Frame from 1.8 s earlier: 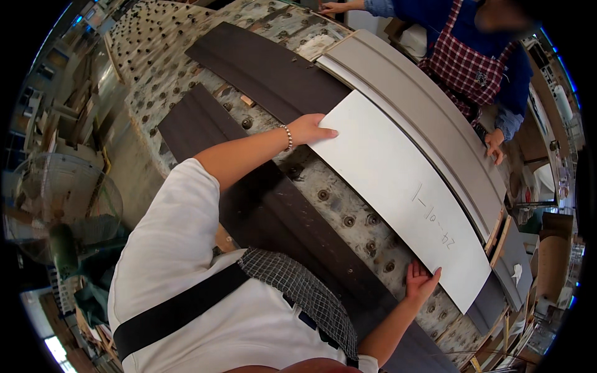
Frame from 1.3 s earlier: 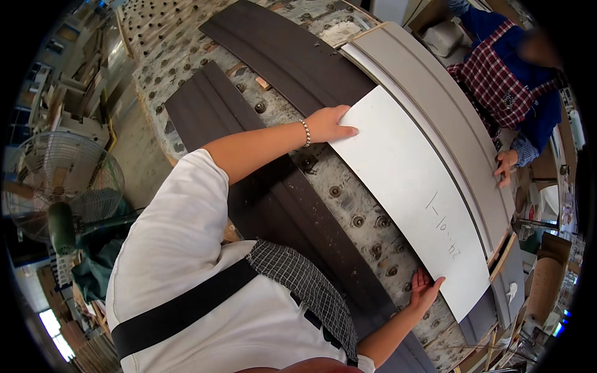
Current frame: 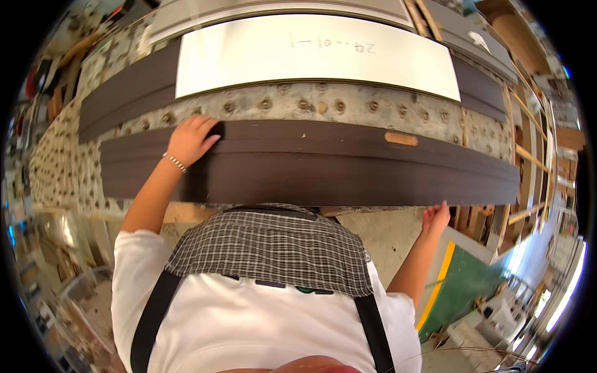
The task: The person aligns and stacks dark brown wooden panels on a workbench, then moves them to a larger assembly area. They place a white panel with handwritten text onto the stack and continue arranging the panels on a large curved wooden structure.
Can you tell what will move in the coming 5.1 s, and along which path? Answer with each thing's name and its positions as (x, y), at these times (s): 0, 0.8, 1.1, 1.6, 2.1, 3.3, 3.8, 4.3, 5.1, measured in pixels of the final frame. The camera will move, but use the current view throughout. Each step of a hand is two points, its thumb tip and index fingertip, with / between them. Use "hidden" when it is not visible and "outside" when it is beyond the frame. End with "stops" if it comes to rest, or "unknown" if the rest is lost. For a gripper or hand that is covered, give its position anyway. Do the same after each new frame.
long dark brown grooved panel: (308, 163) (349, 161) (343, 158) (343, 158) (334, 161) (277, 74) (267, 64) (292, 61) (282, 92)
left hand: (213, 133)/(214, 120) (202, 146)/(202, 133) (216, 125)/(216, 111) (227, 125)/(222, 119) (243, 119)/(228, 125) (152, 56)/(139, 70) (164, 41)/(153, 52) (178, 40)/(169, 47) (181, 58)/(176, 59)
right hand: (445, 199)/(441, 201) (421, 208)/(414, 206) (419, 201)/(412, 198) (424, 197)/(416, 192) (439, 195)/(430, 186) (407, 98)/(394, 92) (381, 85)/(371, 97) (370, 78)/(360, 76) (377, 103)/(370, 105)

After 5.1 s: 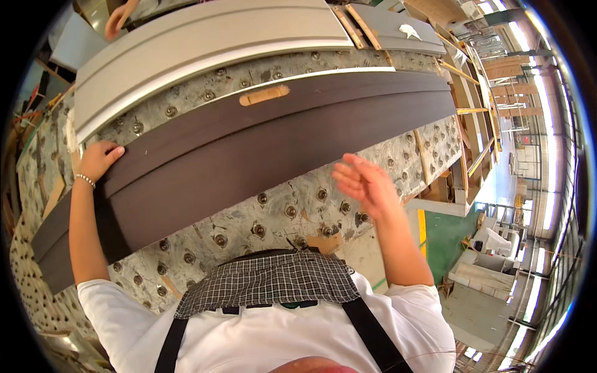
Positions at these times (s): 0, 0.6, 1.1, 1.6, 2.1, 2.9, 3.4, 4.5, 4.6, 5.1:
white panel with handwritten text: (266, 84) (309, 76) (292, 126) (322, 124) (343, 112) (383, 91) (423, 74) hidden hidden hidden
long dark brown grooved panel: (238, 151) (235, 150) (295, 196) (320, 200) (365, 175) (392, 154) (412, 133) (359, 186) (363, 179) (394, 153)
long dark brown grooved panel: hidden hidden (458, 115) (386, 118) (416, 107) (458, 100) (489, 109) hidden hidden (373, 212)
left hand: (122, 149)/(115, 150) (137, 146)/(125, 150) (211, 190)/(188, 193) (196, 220)/(181, 210) (286, 195)/(263, 188) (349, 157)/(315, 158) (390, 127)/(366, 126) (245, 243)/(223, 238) (251, 238)/(229, 233) (313, 192)/(287, 193)
right hand: (356, 156)/(345, 155) (244, 93)/(266, 95) (327, 127)/(334, 122) (363, 200)/(376, 195) (394, 185)/(397, 178) (409, 173)/(408, 167) (423, 141)/(418, 143) (365, 217)/(369, 204) (368, 212)/(373, 200) (403, 176)/(406, 170)

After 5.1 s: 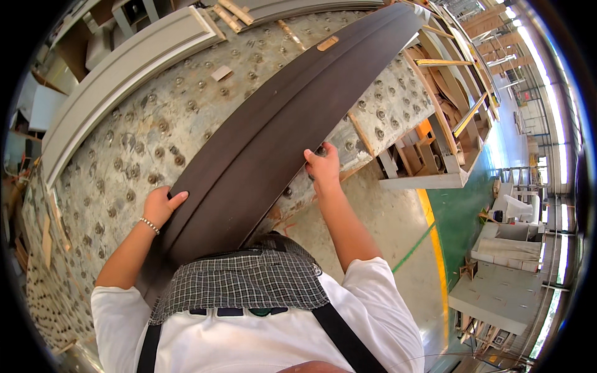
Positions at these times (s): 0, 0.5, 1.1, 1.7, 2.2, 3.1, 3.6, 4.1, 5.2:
long dark brown grooved panel: (280, 126) (324, 86) (331, 93) (419, 109) (462, 120) (487, 145) (494, 124) (493, 110) (511, 95)
long dark brown grooved panel: (275, 203) (315, 167) (298, 202) hidden hidden hidden hidden hidden hidden
left hand: (186, 195)/(170, 200) (253, 129)/(230, 139) (210, 192)/(206, 193) (328, 206)/(318, 206) (421, 202)/(405, 201) (478, 176)/(473, 180) (489, 157)/(485, 159) (489, 138)/(484, 140) (509, 109)/(506, 109)
right hand: (306, 150)/(320, 142) (351, 99)/(360, 100) (277, 239)/(277, 231) (376, 231)/(361, 226) (444, 215)/(434, 212) (487, 215)/(480, 212) (499, 189)/(493, 188) (496, 143)/(491, 143) (511, 109)/(508, 109)

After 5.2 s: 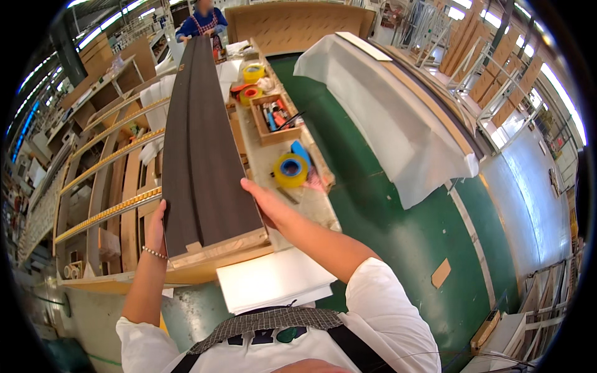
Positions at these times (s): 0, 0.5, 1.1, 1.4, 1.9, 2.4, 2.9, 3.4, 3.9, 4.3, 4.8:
long dark brown grooved panel: (199, 117) (371, 88) (425, 81) (437, 84) (456, 87) (459, 90) (454, 95) (454, 95) (456, 96) (458, 94) (452, 94)
left hand: (164, 199)/(179, 200) (346, 139)/(348, 145) (426, 126)/(424, 131) (445, 124)/(443, 130) (465, 124)/(463, 129) (476, 125)/(473, 131) (473, 132)/(468, 139) (475, 135)/(470, 142) (486, 155)/(483, 157) (483, 193)/(483, 197) (484, 185)/(485, 191)
right hand: (246, 180)/(233, 190) (413, 127)/(396, 134) (457, 119)/(447, 124) (467, 118)/(459, 123) (479, 121)/(474, 125) (483, 125)/(479, 129) (480, 133)/(476, 136) (478, 133)/(475, 138) (482, 137)/(481, 138) (484, 141)/(486, 138) (480, 141)/(475, 149)

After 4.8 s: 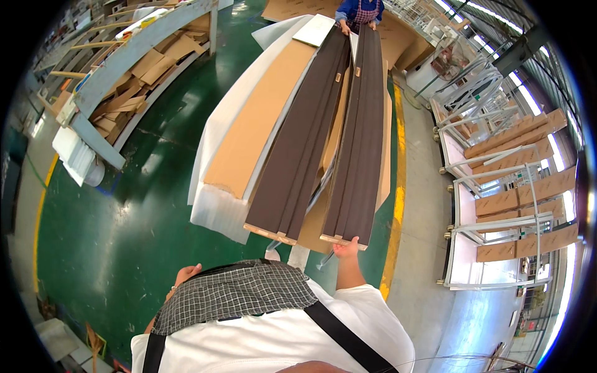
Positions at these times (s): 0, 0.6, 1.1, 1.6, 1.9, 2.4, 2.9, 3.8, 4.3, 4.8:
white panel with handwritten text: (354, 43) (354, 43) (354, 43) (354, 43) (354, 43) (354, 43) (354, 43) (354, 43) (354, 43) outside
long dark brown grooved panel: (362, 121) (360, 125) (381, 127) stops
left hand: (199, 264)/(200, 275) (235, 251)/(232, 264) (193, 269)/(191, 278) (128, 265)/(128, 272) (123, 217)/(121, 220) (120, 162)/(118, 167) (186, 67)/(184, 70) (287, 6)/(288, 13) outside/(292, 0) outside
right hand: (359, 236)/(341, 238) (356, 238)/(339, 240) (333, 243)/(322, 247) (223, 172)/(237, 154) (222, 176)/(236, 157) (221, 182)/(236, 162) (217, 162)/(237, 159) (266, 65)/(276, 67) (278, 48)/(286, 52) (284, 40)/(292, 43)

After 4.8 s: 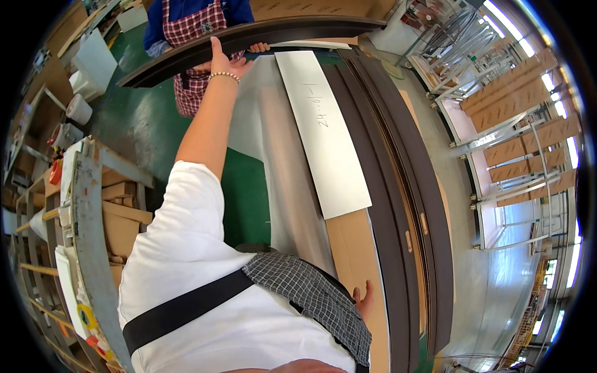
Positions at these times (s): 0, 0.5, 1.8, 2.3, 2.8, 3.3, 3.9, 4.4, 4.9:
white panel with handwritten text: (247, 37) (224, 102) (374, 243) (446, 332) (346, 315) (334, 311) (328, 315) (326, 288) (336, 300)
left hand: (211, 38)/(229, 57) (222, 102)/(221, 98) unknown
right hand: (357, 290)/(368, 282) (361, 254)/(373, 237) unknown

